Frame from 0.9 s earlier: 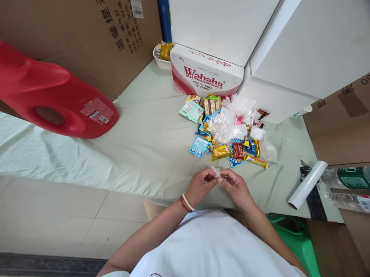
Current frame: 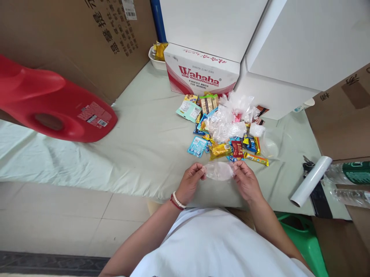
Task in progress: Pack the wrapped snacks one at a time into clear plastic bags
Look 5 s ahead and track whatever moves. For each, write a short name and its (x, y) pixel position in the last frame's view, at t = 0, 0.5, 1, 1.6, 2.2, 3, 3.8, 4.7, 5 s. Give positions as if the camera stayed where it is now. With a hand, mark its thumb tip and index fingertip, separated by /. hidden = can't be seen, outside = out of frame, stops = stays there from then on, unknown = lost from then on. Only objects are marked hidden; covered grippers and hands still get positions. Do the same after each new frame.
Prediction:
clear plastic bag: (219, 171) (218, 173) (216, 177) (213, 186) (205, 178) (210, 176) (212, 175) (210, 182) (210, 188)
left hand: (206, 168)/(205, 173) (209, 170)/(209, 167) (214, 175)/(212, 178) (207, 182)/(206, 184) (189, 164)/(186, 167) (200, 160)/(197, 170) (185, 175)/(185, 172) (196, 191)/(190, 198) (193, 195)/(195, 188)
right hand: (234, 166)/(233, 168) (231, 173)/(228, 170) (221, 179)/(220, 169) (219, 177)/(214, 163) (227, 174)/(225, 175) (250, 172)/(246, 179) (238, 176)/(239, 178) (233, 169)/(234, 171) (210, 176)/(211, 169)

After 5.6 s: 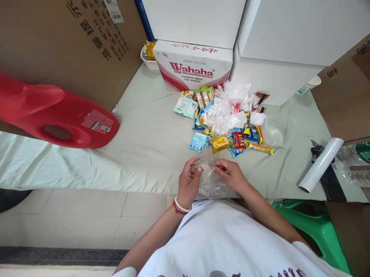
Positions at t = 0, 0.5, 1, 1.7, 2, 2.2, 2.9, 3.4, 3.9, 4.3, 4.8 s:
clear plastic bag: (210, 180) (210, 175) (212, 178) (215, 174) (219, 172) (221, 173) (225, 174) (222, 172) (212, 175) (217, 176) (213, 167)
yellow wrapped snack: (222, 143) (222, 143) (222, 143) (222, 143) (222, 143) (222, 143) (222, 143) (249, 136) (219, 173) stops
left hand: (201, 167)/(199, 158) (196, 163)/(193, 154) (180, 166)/(179, 158) (189, 174)/(186, 158) (179, 174)/(174, 158) (179, 167)/(173, 156) (186, 185)/(192, 189) (193, 196)/(199, 180) (179, 206)/(198, 197) (188, 189)/(193, 188) (181, 165)/(182, 155)
right hand: (213, 169)/(214, 168) (216, 165)/(216, 169) (237, 170)/(236, 174) (233, 155)/(230, 157) (255, 153)/(252, 153) (247, 146)/(245, 149) (246, 138)/(241, 135) (251, 141)/(251, 130) (235, 190)/(224, 177) (245, 197)/(241, 197) (227, 153)/(224, 147)

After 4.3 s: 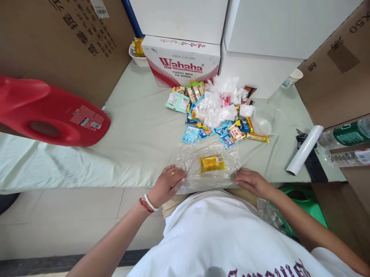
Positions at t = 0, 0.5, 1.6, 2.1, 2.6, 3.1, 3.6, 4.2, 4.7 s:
clear plastic bag: (209, 165) (205, 156) (211, 162) (221, 163) (202, 155) (198, 158) (231, 152) (282, 96) hidden
yellow wrapped snack: (212, 163) (212, 163) (208, 163) (209, 158) (202, 155) (197, 158) (231, 153) (282, 97) hidden
left hand: (182, 180)/(187, 179) (173, 156)/(174, 146) (192, 169)/(190, 162) (215, 166)/(219, 162) (210, 168)/(213, 167) (194, 163)/(193, 162) (221, 180)/(235, 176) unknown
right hand: (236, 183)/(233, 184) (218, 144)/(215, 139) (219, 167)/(206, 166) (230, 157)/(227, 149) (210, 154)/(205, 155) (204, 157)/(201, 162) (238, 157)/(238, 156) (284, 98)/(285, 97) (253, 87)/(252, 81)

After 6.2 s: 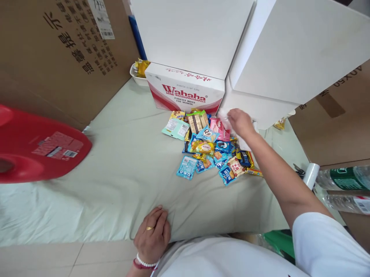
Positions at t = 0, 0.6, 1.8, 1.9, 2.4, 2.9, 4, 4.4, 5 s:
clear plastic bag: hidden hidden (206, 204) (207, 203) (211, 206) (206, 210) (213, 207) (205, 215) (207, 208)
bunch of crumpled plastic bags: (232, 123) (247, 136) stops
left hand: (162, 217)/(169, 213) (163, 218)/(169, 214) (208, 207)/(206, 207) (207, 205)/(205, 206) (198, 201)/(194, 204) (199, 201)/(198, 196) (197, 209)/(194, 196) (192, 207)/(190, 208) (177, 205)/(170, 199)
right hand: (229, 118)/(225, 117) (250, 124)/(246, 120) (208, 218)/(208, 218) (212, 214)/(212, 214) (219, 197)/(220, 197) (209, 200)/(208, 195) (222, 195)/(223, 195) (227, 205)/(214, 181) (231, 172)/(231, 164)

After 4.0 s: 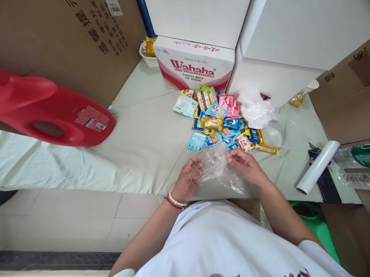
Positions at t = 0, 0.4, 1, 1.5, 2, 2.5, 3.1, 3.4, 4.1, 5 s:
clear plastic bag: (219, 169) (211, 174) (214, 173) (220, 175) (222, 174) (224, 173) (222, 174) (216, 175) (216, 168) (220, 168)
yellow wrapped snack: (212, 123) (212, 123) (212, 123) (212, 123) (212, 123) (212, 123) (229, 142) (213, 173) (213, 169) (213, 169)
left hand: (204, 168)/(202, 161) (200, 164)/(198, 169) (188, 168)/(181, 165) (196, 188)/(200, 173) (202, 180)/(211, 171) (203, 180)/(200, 163) (199, 174)/(198, 158) (192, 179)/(194, 163) (190, 168)/(191, 172) (196, 156)/(194, 158)
right hand: (227, 159)/(228, 161) (231, 166)/(221, 151) (237, 142)/(238, 136) (255, 176)/(247, 174) (226, 202)/(216, 194) (238, 141)/(233, 139) (231, 149)/(227, 139) (221, 184)/(214, 172) (242, 168)/(238, 171) (209, 144)/(213, 150)

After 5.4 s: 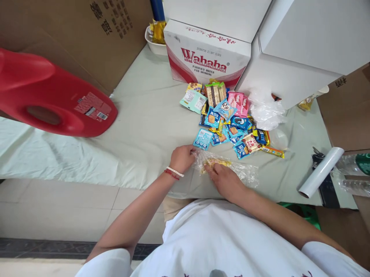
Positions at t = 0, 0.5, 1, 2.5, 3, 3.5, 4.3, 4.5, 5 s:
clear plastic bag: (227, 168) (223, 163) (220, 160) (344, 131) (308, 107) (312, 102) stops
yellow wrapped snack: (215, 164) (218, 158) (219, 158) (344, 130) (308, 107) (312, 102) stops
clear plastic bag: hidden hidden hidden hidden hidden hidden (250, 140) (216, 156) (215, 158)
left hand: (199, 152)/(197, 156) (223, 171)/(223, 166) (220, 170)/(222, 165) (192, 175)/(196, 172) unknown
right hand: (215, 176)/(205, 166) (232, 172)/(229, 168) (231, 162)/(226, 160) (347, 141)/(361, 140) (317, 99)/(317, 100) (315, 97)/(312, 97) (249, 141)/(249, 139) (223, 173)/(216, 174) (227, 171)/(218, 172)

